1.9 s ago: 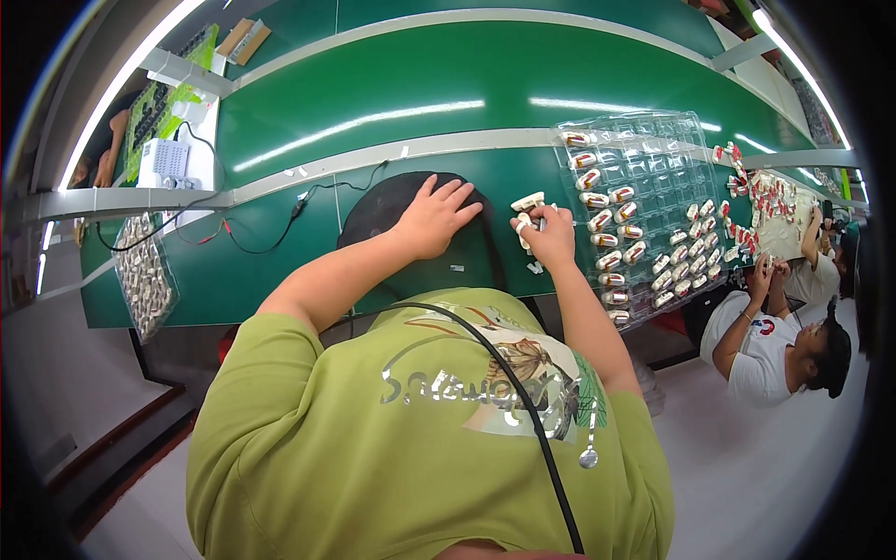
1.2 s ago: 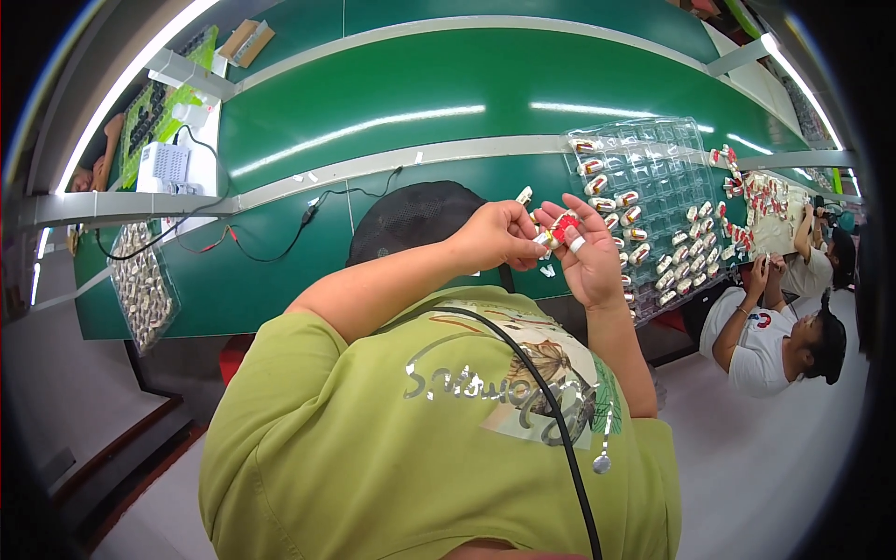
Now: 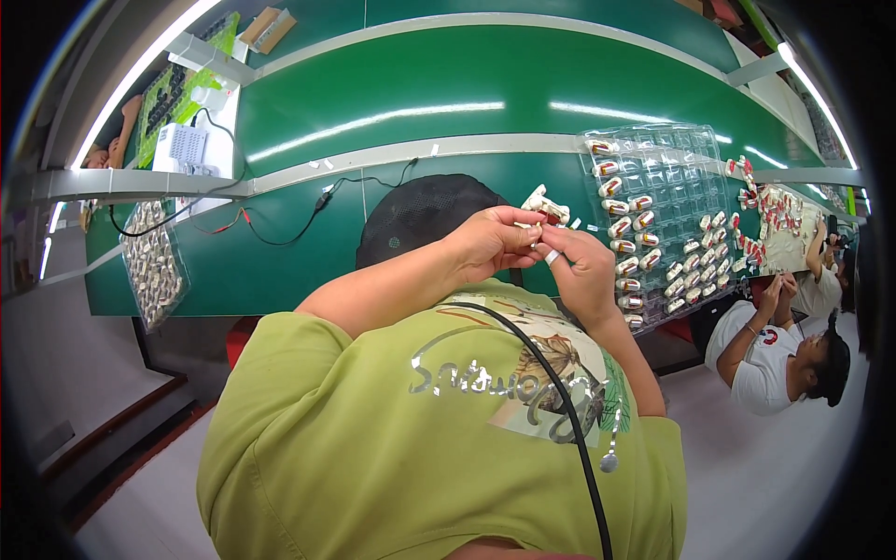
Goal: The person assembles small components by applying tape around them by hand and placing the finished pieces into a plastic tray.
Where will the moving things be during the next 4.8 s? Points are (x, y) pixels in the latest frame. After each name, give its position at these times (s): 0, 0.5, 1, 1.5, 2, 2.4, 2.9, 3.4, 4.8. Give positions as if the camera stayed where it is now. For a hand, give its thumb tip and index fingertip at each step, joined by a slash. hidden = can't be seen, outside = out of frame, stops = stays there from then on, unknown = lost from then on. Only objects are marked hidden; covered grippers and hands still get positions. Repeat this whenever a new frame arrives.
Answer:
white and red component with small battery: (553, 214) (552, 220) (546, 218) (548, 221) (528, 226) (531, 221) (530, 214) (524, 214) (529, 225)
left hand: (537, 228)/(543, 220) (538, 230)/(543, 222) (537, 227)/(535, 223) (542, 243)/(537, 226) (522, 241)/(527, 238) (524, 229)/(525, 232) (519, 223)/(522, 224) (513, 220)/(518, 221) (521, 233)/(527, 231)
right hand: (548, 246)/(544, 232) (547, 251)/(545, 239) (564, 250)/(574, 248) (550, 236)/(555, 223) (543, 233)/(537, 221) (548, 229)/(544, 219) (544, 225)/(537, 213) (540, 222)/(540, 217) (547, 233)/(544, 225)

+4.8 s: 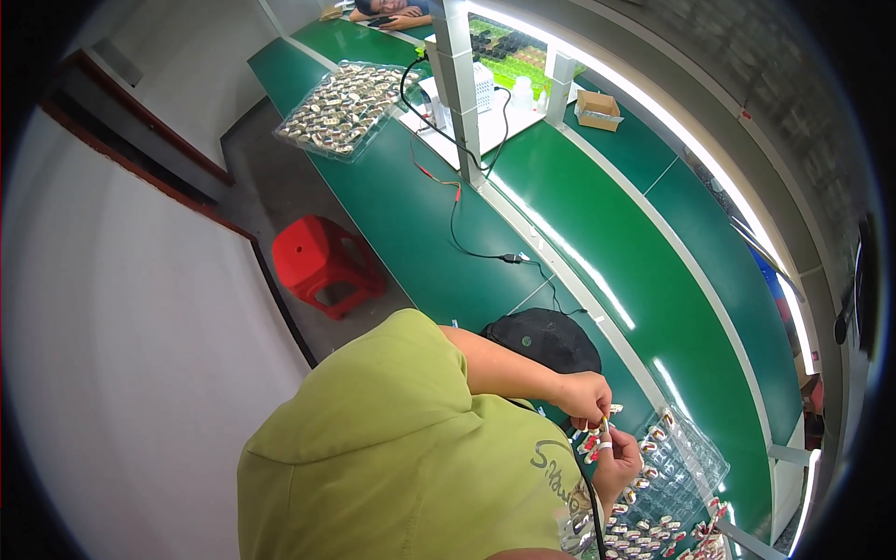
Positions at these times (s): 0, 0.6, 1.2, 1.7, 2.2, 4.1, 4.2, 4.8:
white and red component with small battery: (605, 421) (608, 429) (611, 420) (614, 428) (615, 423) stops
left hand: (598, 421)/(599, 423) (598, 425)/(603, 427) (606, 419)/(617, 420) (614, 419)/(617, 414) (610, 418)/(622, 418) (624, 416)/(630, 413) (624, 416)/(630, 413) (615, 424)/(627, 416)
right hand: (606, 435)/(611, 430) (609, 440)/(614, 435) (613, 440)/(622, 432) (615, 446)/(623, 442) (614, 444)/(622, 442) (621, 442)/(639, 429) (620, 441)/(637, 427) (612, 435)/(628, 424)

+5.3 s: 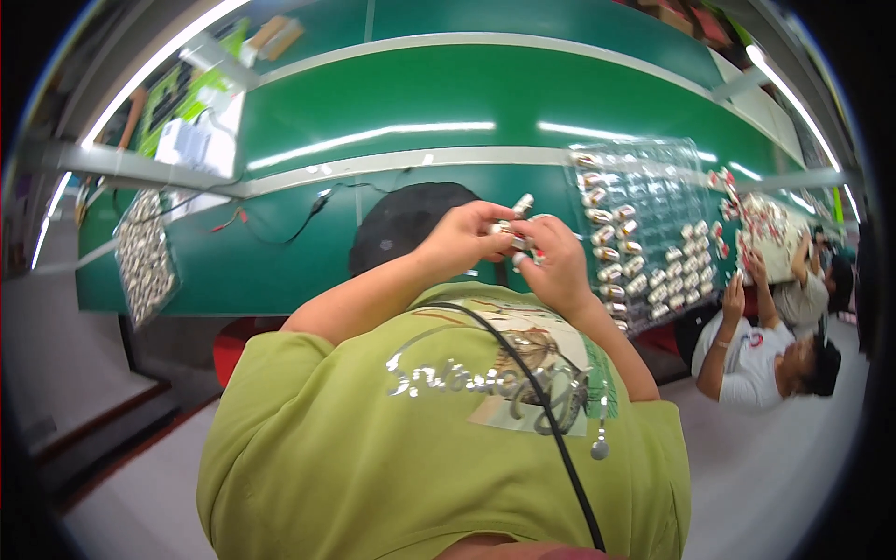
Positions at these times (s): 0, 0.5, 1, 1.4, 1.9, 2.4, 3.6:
white and red component with small battery: (511, 234) (623, 182) (638, 208) (561, 283) (638, 205) (616, 197) (597, 205)
white and red component with small battery: hidden (514, 239) (514, 239) (514, 239) (514, 239) (514, 239) (486, 186)
left hand: (512, 236)/(515, 218) (339, 169)/(328, 157) (149, 176)/(134, 177) (459, 274)/(466, 246) (475, 234)/(469, 222) (452, 247)/(447, 239) (463, 211)/(466, 205)
right hand: (520, 253)/(518, 227) (618, 194)/(617, 173) (635, 221)/(629, 200) (591, 286)/(581, 264) (644, 211)/(640, 198) (627, 204)/(621, 192) (500, 222)/(500, 218)

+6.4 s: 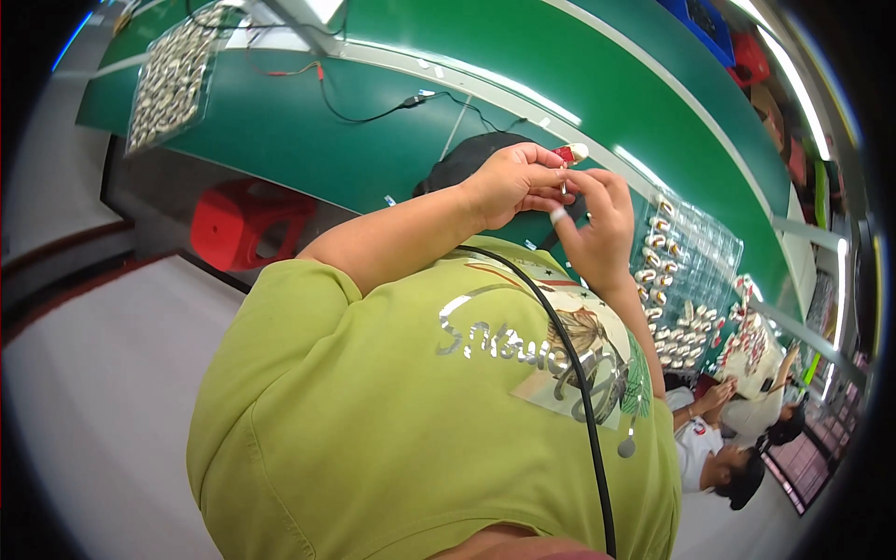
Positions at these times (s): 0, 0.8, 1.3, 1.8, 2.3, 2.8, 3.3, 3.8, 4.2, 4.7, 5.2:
white and red component with small battery: (570, 154) (623, 220) (611, 223) (621, 229) (627, 251) (630, 230) (636, 227) (642, 231) (653, 231) (651, 234) (633, 242)
left hand: (567, 174)/(566, 171) (594, 204)/(586, 208) (589, 202)/(585, 208) (589, 221)/(590, 216) (588, 228)/(590, 224) (585, 225)/(595, 216) (586, 222)/(596, 212) (597, 218)/(597, 213) (597, 214)/(599, 210) (599, 225)/(602, 215) (583, 232)/(579, 205)
right hand: (582, 216)/(591, 193) (616, 215)/(619, 203) (600, 228)/(606, 202) (611, 237)/(614, 226) (607, 256)/(613, 246) (608, 245)/(613, 235) (608, 241)/(613, 230) (608, 245)/(613, 231) (614, 240)/(628, 213) (604, 238)/(609, 218) (576, 252)/(585, 229)

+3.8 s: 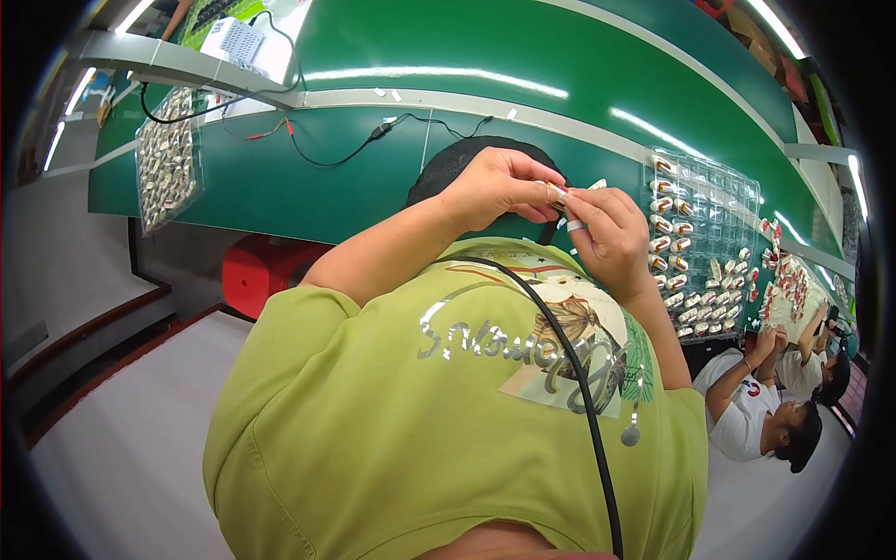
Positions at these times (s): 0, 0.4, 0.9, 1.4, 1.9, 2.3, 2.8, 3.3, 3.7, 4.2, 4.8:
white and red component with small battery: (556, 195) (569, 193) (573, 195) (573, 206) (695, 198) (689, 182) (686, 191) stops
white and red component with small battery: (596, 185) (596, 185) (596, 185) (596, 185) (596, 185) (596, 185) (593, 180) (553, 172) (558, 174) (560, 160) (561, 154)
left hand: (557, 189)/(561, 183) (554, 185)/(561, 179) (559, 195)/(566, 184) (553, 204)/(550, 179) (552, 211)/(546, 196) (549, 205)/(543, 196) (550, 195)/(546, 186) (550, 178)/(554, 183) (556, 189)/(560, 187) (557, 184)/(565, 177) (560, 181)/(564, 173)
right hand: (575, 213)/(573, 199) (581, 207)/(590, 177) (572, 207)/(575, 186) (553, 225)/(559, 201) (687, 209)/(689, 196) (671, 193)/(672, 177) (596, 194)/(592, 176) (577, 186)/(584, 177) (568, 193)/(568, 190) (566, 205)/(567, 193) (568, 206)/(571, 197)

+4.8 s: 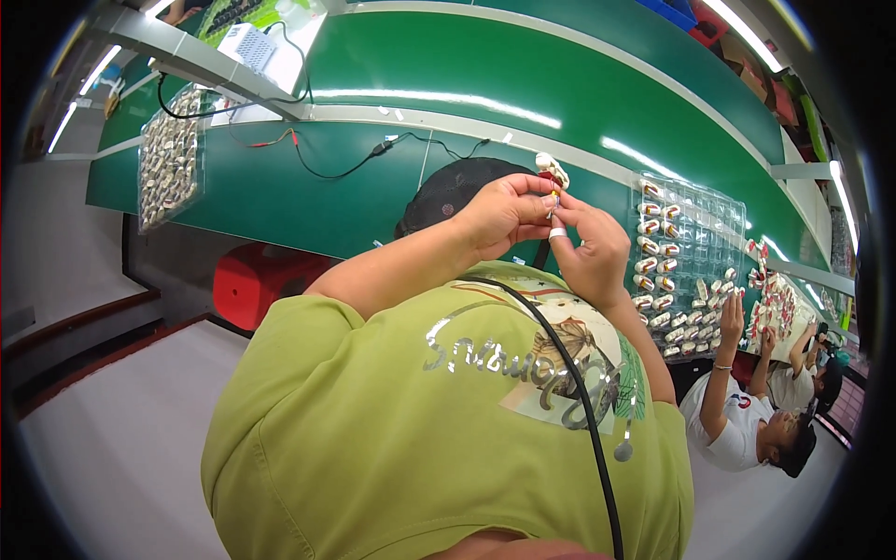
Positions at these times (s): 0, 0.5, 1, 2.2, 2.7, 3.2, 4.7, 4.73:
white and red component with small battery: (553, 172) (543, 169) (550, 223) (550, 222) (560, 228) (559, 229) (565, 230) (568, 230)
left hand: (551, 198)/(555, 192) (543, 194)/(547, 188) (546, 225)/(546, 185) (544, 222)/(556, 216) (549, 220)/(561, 211) (549, 225)/(565, 217) (558, 224)/(567, 216) (558, 223)/(568, 215)
right hand: (559, 222)/(561, 214) (604, 218)/(610, 213) (578, 221)/(578, 215) (569, 241)/(568, 229) (572, 250)/(573, 239) (576, 251)/(574, 240) (582, 251)/(581, 231) (586, 249)/(588, 227)

